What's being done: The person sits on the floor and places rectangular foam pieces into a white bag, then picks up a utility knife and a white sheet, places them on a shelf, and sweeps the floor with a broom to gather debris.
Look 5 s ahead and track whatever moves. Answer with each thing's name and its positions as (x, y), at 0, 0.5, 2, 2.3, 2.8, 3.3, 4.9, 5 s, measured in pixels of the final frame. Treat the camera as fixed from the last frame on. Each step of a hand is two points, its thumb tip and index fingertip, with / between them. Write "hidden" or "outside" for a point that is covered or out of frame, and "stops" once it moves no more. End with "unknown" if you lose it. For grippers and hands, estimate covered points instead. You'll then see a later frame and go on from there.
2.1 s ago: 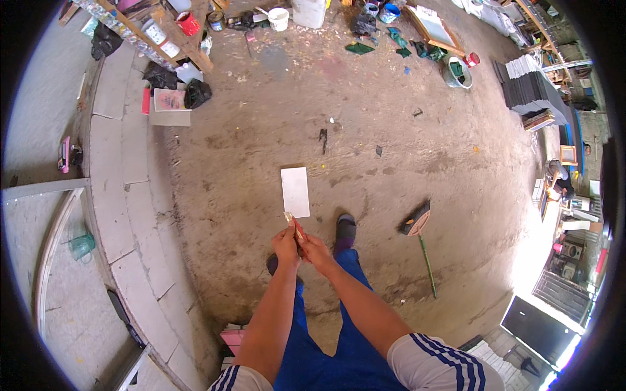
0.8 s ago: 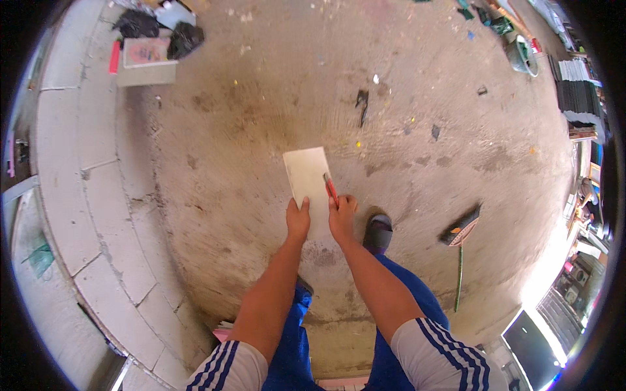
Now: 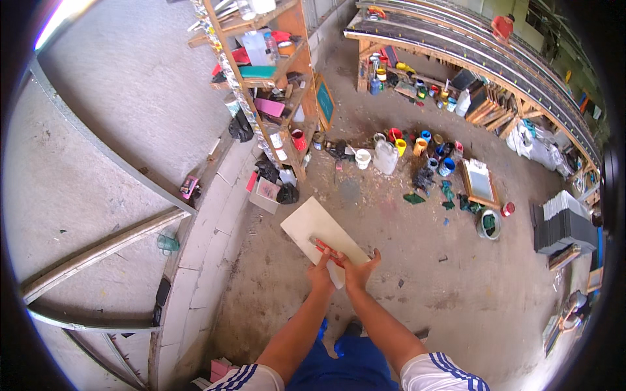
white rectangular sheet: (323, 238) (300, 167) (279, 77) (259, 76) (254, 72) (247, 66) (240, 71) (240, 71)
red utility knife: (329, 250) (305, 178) (291, 82) (273, 80) (269, 76) (262, 72) hidden hidden
left hand: (328, 250)/(327, 249) (302, 174)/(301, 178) (266, 77)/(266, 80) (260, 69)/(253, 73) (264, 68)/(250, 74) (268, 67)/(259, 74) (312, 126)/(315, 131) (318, 136)/(322, 142)
right hand: (340, 255)/(373, 248) (315, 185)/(339, 181) (302, 81)/(305, 81) (285, 79)/(283, 81) (277, 72)/(275, 77) (267, 72)/(272, 76) (316, 130)/(316, 124) (321, 140)/(322, 134)

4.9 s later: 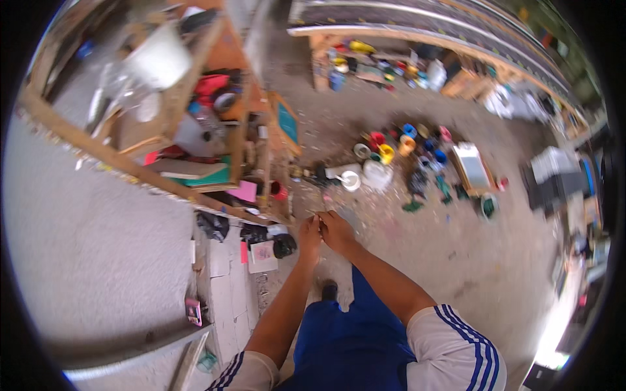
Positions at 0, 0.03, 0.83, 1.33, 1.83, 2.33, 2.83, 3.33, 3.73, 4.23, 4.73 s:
broom with green handle: hidden hidden (442, 346) (442, 346) (439, 344) (442, 351) (466, 353) (478, 327) (471, 289) (479, 240) (482, 219)
left hand: (314, 216)/(319, 217) (325, 223)/(330, 226) (414, 328)/(407, 327) (429, 340)/(424, 336) (426, 332)/(422, 329) (430, 329)/(426, 329) (442, 364)/(447, 359) (473, 337)/(467, 342) (465, 304)/(458, 305) (455, 289)/(449, 292) (450, 291)/(446, 296)
right hand: (322, 223)/(319, 212) (331, 231)/(329, 220) (415, 335)/(421, 332) (428, 355)/(429, 355) (434, 344)/(438, 342) (438, 350)/(439, 348) (460, 353)/(462, 350) (443, 375)/(445, 376) (453, 363)/(453, 365) (481, 298)/(482, 292) (489, 262)/(487, 256)

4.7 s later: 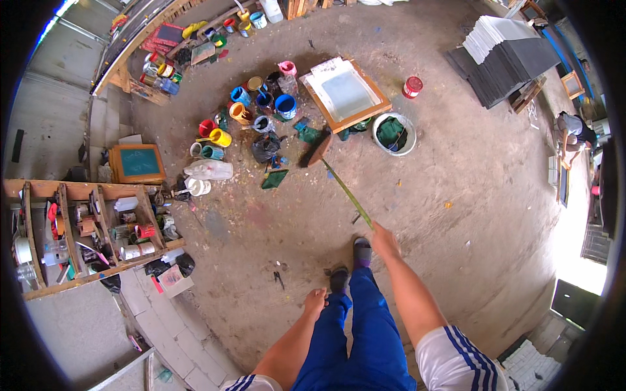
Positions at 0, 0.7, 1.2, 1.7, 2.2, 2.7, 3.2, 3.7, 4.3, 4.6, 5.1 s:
broom with green handle: (333, 173) (325, 176) (314, 164) (326, 176) (329, 187) (335, 198) (330, 197) (327, 196) (326, 198) (321, 206) (325, 171)
green scrap, wide and flat: (309, 135) (309, 135) (309, 135) (309, 135) (309, 135) (309, 135) (316, 150) (323, 172) (332, 198) stops
green scrap, crumpled: hidden hidden hidden hidden (349, 133) (349, 133) (349, 133) (352, 129) (358, 166) (355, 193) (355, 193)
left hand: (325, 287)/(326, 292) (318, 272)/(316, 276) (290, 256)/(288, 262) (313, 243)/(312, 248) (298, 231)/(293, 234) (304, 150)/(297, 149) (313, 158)/(310, 160) (343, 135)/(345, 129) (340, 170)/(340, 168) (335, 189)/(338, 184) (319, 238)/(320, 228)
right hand: (376, 233)/(373, 222) (369, 251)/(369, 238) (354, 250)/(356, 238) (365, 269)/(368, 256) (357, 282)/(363, 276) (355, 289)/(359, 292) (357, 288)/(359, 296) (358, 285)/(357, 293) (352, 288)/(348, 296) (341, 294)/(341, 305) (332, 261)/(335, 260)

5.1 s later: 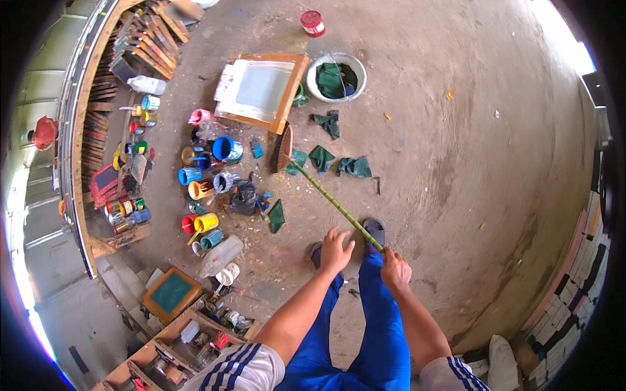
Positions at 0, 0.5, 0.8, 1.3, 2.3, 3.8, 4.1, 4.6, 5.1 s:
broom with green handle: (306, 175) (331, 236) (278, 276) (314, 260) (317, 235) (309, 233) (315, 231) (302, 243) (275, 261)
green scrap, folded triangular: (276, 216) (276, 216) (276, 216) (322, 222) (346, 206) stops
black plastic bag: (244, 198) (244, 198) (244, 198) (244, 198) (243, 195) (233, 212) (236, 206) stops
crumpled blue and brown wrapper: (263, 203) (263, 203) (263, 203) (263, 203) (263, 203) (388, 215) (396, 233) stops
left hand: (354, 243)/(348, 232) (338, 300)/(332, 293) (313, 325)/(308, 321) (312, 336)/(308, 331) (252, 204)/(231, 201) (234, 221)/(227, 226) (293, 239)/(287, 237) (314, 249)/(318, 254) (302, 260)/(310, 263)
right hand: (385, 256)/(387, 251) (414, 327)/(418, 316) (356, 330)/(357, 318) (381, 340)/(387, 331) (354, 220)/(358, 215) (394, 221)/(400, 230) (356, 219)/(355, 209) (350, 235)/(351, 232) (334, 289)/(334, 277)

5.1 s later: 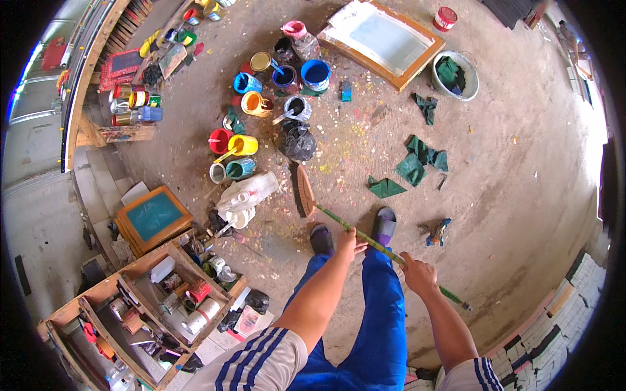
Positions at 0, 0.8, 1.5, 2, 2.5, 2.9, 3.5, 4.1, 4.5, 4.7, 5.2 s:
broom with green handle: (335, 217) (375, 176) (441, 144) (449, 174) (466, 217) (503, 174) (494, 189) (508, 202) (497, 217) (500, 217) (486, 178)
green scrap, crumpled: (437, 158) (437, 158) (437, 158) (437, 158) (463, 204) (450, 203) stops
green scrap, small folded: (418, 149) (418, 149) (418, 149) (433, 156) (436, 171) (438, 183) (439, 198) stops
small dark block: hidden hidden hidden hidden hidden (484, 178) (471, 182) (441, 176) (348, 109) (341, 105) (341, 105)
left hand: (354, 226)/(357, 231) (348, 248)/(346, 252) (377, 252)/(372, 252) (384, 253)/(376, 254) (418, 233)/(409, 230) (445, 182)/(444, 177) (459, 183)/(465, 175) (436, 180)/(438, 173) (351, 111)/(341, 107) (342, 103)/(329, 101) (378, 168)/(372, 171)
right hand: (402, 267)/(403, 255) (404, 293)/(407, 280) (446, 239)/(446, 227) (442, 282)/(442, 271) (445, 321)/(446, 315) (450, 253)/(444, 260) (456, 193)/(460, 199) (446, 195)/(445, 198) (447, 204)/(444, 208) (448, 206)/(444, 209) (430, 239)/(435, 239)

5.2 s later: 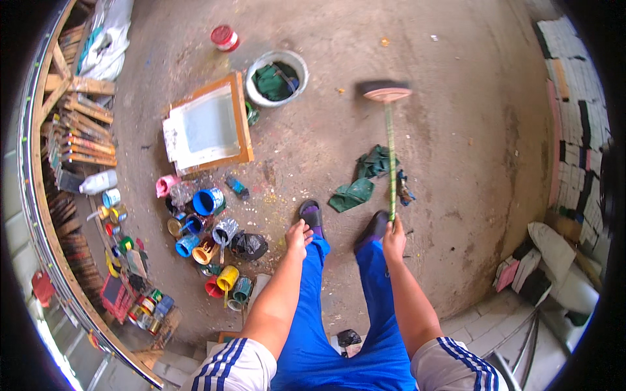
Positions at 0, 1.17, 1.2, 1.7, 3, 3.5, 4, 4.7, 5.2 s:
broom with green handle: (388, 117) (429, 245) (435, 245) (411, 242) (369, 147) (448, 159) (395, 38) (449, 35) (482, 69)
green scrap, wide and flat: (350, 195) (350, 195) (350, 195) (390, 199) (403, 195) (403, 195) (403, 195) (403, 195) hidden
green scrap, crumpled: (379, 161) (418, 184) (423, 183) (441, 189) stops
crumpled blue and brown wrapper: (404, 188) (410, 210) (414, 213) (429, 217) stops
left hand: (301, 219)/(303, 221) (329, 287)/(325, 284) (328, 287)/(325, 284) (336, 287)/(331, 284) (303, 245)/(302, 247) (306, 227)/(304, 228) (311, 200)/(304, 203) (430, 138)/(418, 140) (449, 137)/(440, 142)
right hand: (390, 223)/(396, 215) (445, 305)/(445, 292) (451, 306)/(451, 293) (435, 301)/(434, 287) (379, 263)/(382, 243) (435, 258)/(439, 240) (417, 132)/(414, 120) (463, 122)/(456, 110) (491, 172)/(487, 157)

